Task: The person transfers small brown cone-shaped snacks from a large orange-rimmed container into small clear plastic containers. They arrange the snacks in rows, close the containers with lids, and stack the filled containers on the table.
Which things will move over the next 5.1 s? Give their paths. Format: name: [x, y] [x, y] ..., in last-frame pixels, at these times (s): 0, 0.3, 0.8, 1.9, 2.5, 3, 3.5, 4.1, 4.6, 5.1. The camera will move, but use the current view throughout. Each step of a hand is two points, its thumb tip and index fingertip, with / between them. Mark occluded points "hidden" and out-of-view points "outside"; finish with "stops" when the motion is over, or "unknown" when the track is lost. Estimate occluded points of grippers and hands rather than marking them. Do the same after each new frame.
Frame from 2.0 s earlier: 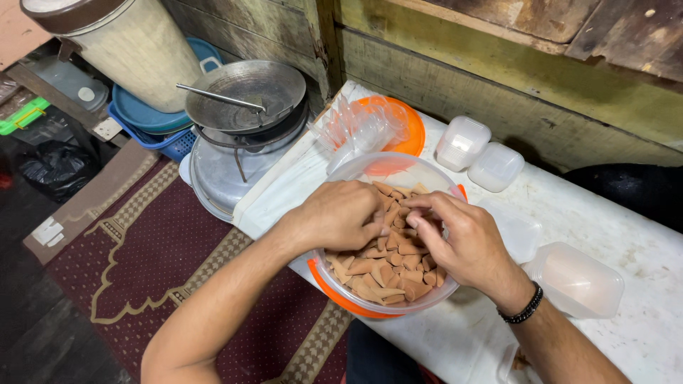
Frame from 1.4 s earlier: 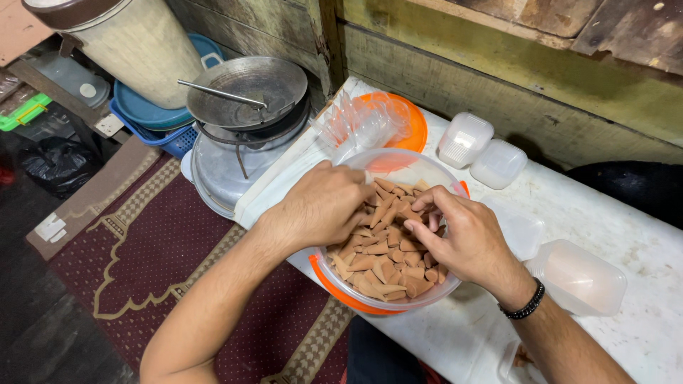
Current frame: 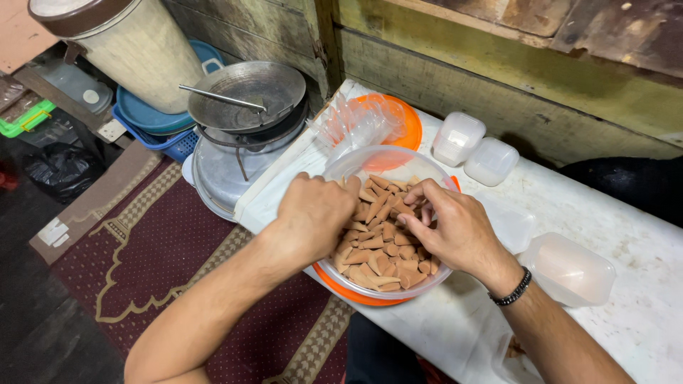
brown cone-shaped snack: [403, 209] [424, 207] [580, 345] hidden hidden hidden hidden hidden hidden hidden
brown cone-shaped snack: hidden hidden [526, 309] [521, 313] [521, 313] [560, 350] [564, 366] hidden hidden hidden
left hand: [330, 217]/[342, 198] [371, 250]/[384, 224] [517, 316]/[514, 288] [515, 320]/[508, 286] [514, 321]/[508, 286] [556, 360]/[552, 311] outside/[549, 311] outside/[550, 328] outside/[550, 329] outside/[545, 327]
right hand: [408, 220]/[410, 202] [423, 215]/[430, 198] [594, 359]/[589, 344] [529, 365]/[522, 369] [536, 371]/[531, 361] [578, 367]/[570, 353] outside/[574, 374] [539, 371]/[542, 378] [536, 371]/[538, 376] [537, 363]/[540, 371]

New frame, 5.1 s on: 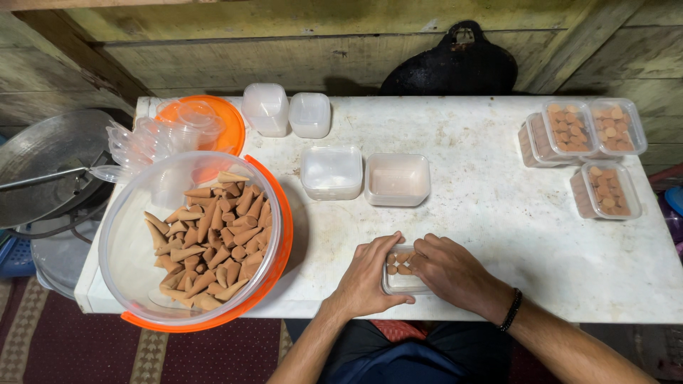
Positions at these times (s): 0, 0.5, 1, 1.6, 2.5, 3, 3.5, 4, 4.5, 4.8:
left hand: [414, 305]/[401, 235] [414, 305]/[401, 234] [384, 314]/[367, 249] [149, 284]/[134, 257] [161, 240]/[171, 220] [201, 231]/[199, 225] [227, 242]/[221, 226] [223, 243]/[221, 233] [192, 233]/[182, 224] [189, 235]/[177, 220]
right hand: [414, 264]/[419, 269] [428, 275]/[423, 264] [397, 268]/[389, 254] [208, 234]/[191, 235] [209, 224]/[197, 214] [214, 211]/[205, 212] [218, 191]/[192, 188] [215, 193]/[191, 190] [217, 238]/[197, 209] [215, 231]/[201, 208]

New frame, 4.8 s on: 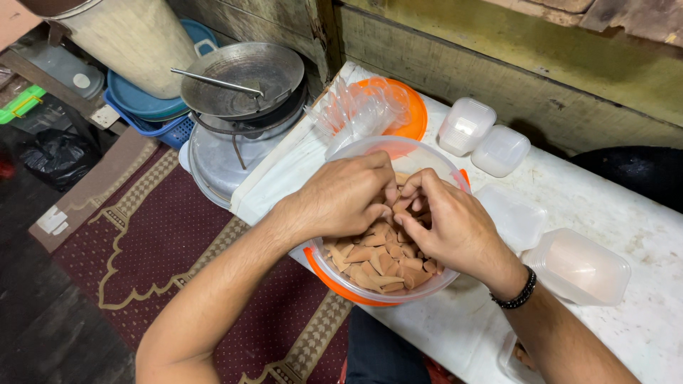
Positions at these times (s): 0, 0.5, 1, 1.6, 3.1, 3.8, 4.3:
left hand: [389, 214]/[383, 194] [367, 264]/[369, 248] [336, 200]/[345, 201] [357, 235]/[356, 219] [351, 217]/[360, 190] [365, 212]/[375, 186] [400, 239]/[394, 222]
right hand: [405, 221]/[408, 196] [410, 210]/[417, 188] [410, 209]/[419, 188] [410, 209]/[418, 190] [410, 209]/[418, 189] [416, 199]/[425, 178] [429, 185]/[448, 152]

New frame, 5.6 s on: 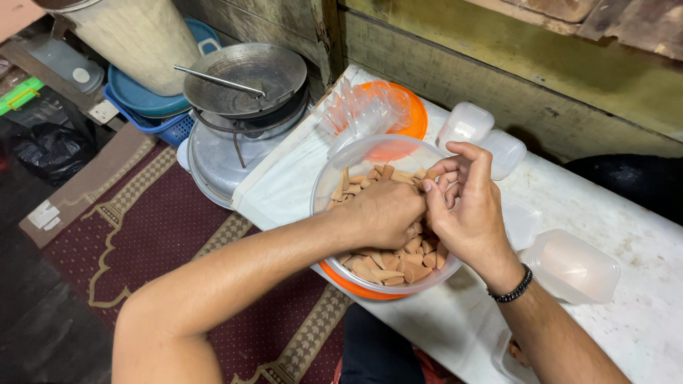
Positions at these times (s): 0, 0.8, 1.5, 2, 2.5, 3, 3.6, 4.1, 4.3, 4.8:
brown cone-shaped snack: hidden [589, 351] [547, 368] [540, 367] [551, 371] hidden hidden hidden hidden hidden
brown cone-shaped snack: hidden [574, 336] [525, 320] [527, 323] [528, 326] [547, 351] [515, 350] [510, 350] [505, 357] hidden
left hand: [418, 229]/[407, 220] [563, 336]/[570, 323] [522, 326]/[523, 312] [524, 328]/[526, 316] [527, 333]/[527, 318] [533, 352]/[542, 341] [518, 381]/[524, 320] [509, 373]/[521, 318] [506, 370]/[522, 317] outside/[525, 328]
right hand: [431, 184]/[450, 149] [594, 360]/[598, 351] [550, 378]/[552, 381] [545, 377]/[550, 382] [568, 382]/[571, 374] [563, 365]/[561, 355] [508, 363]/[516, 371] [503, 356]/[518, 374] [507, 364]/[504, 364] [547, 364]/[534, 343]

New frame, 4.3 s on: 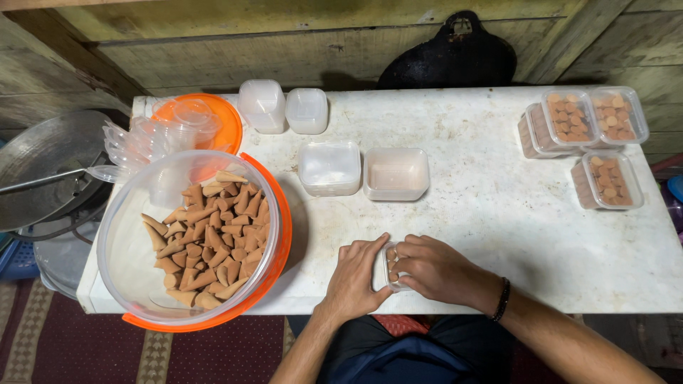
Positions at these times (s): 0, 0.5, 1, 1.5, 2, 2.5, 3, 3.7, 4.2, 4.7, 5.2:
left hand: [398, 286]/[388, 236] [387, 309]/[379, 248] [258, 341]/[253, 308] [170, 242]/[172, 225] [172, 246]/[177, 229] [174, 248]/[175, 228] [173, 245]/[178, 233] [176, 248]/[180, 231] [177, 247]/[181, 233] [174, 248]/[181, 234] [173, 249]/[180, 241]
right hand: [396, 280]/[395, 281] [400, 268]/[384, 258] [261, 233]/[253, 228] [199, 199]/[191, 194] [237, 214]/[244, 215] [234, 220]/[238, 218] [231, 223]/[229, 221] [240, 228]/[245, 222] [240, 229]/[245, 222] [217, 237]/[215, 232] [221, 241]/[221, 243]

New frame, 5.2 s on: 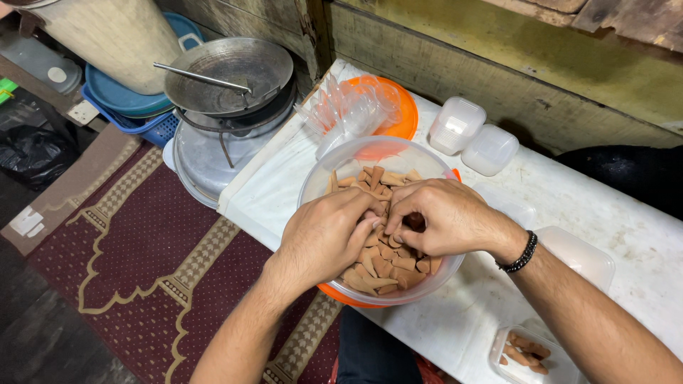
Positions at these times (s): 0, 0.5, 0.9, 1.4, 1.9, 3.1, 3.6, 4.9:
brown cone-shaped snack: hidden hidden hidden hidden [576, 337] [578, 378] [541, 378] hidden
brown cone-shaped snack: hidden hidden hidden hidden hidden [514, 337] [515, 342] [558, 383]
left hand: [371, 221]/[374, 217] [365, 241]/[387, 232] [371, 233]/[389, 226] [384, 228]/[388, 205] [543, 360]/[559, 359] [514, 344]/[517, 333] [516, 348]/[522, 336] outside/[558, 355]
right hand: [400, 235]/[397, 236] [404, 200]/[404, 192] [405, 201]/[405, 192] [423, 189]/[423, 163] [585, 353]/[585, 335] outside/[581, 380] outside outside

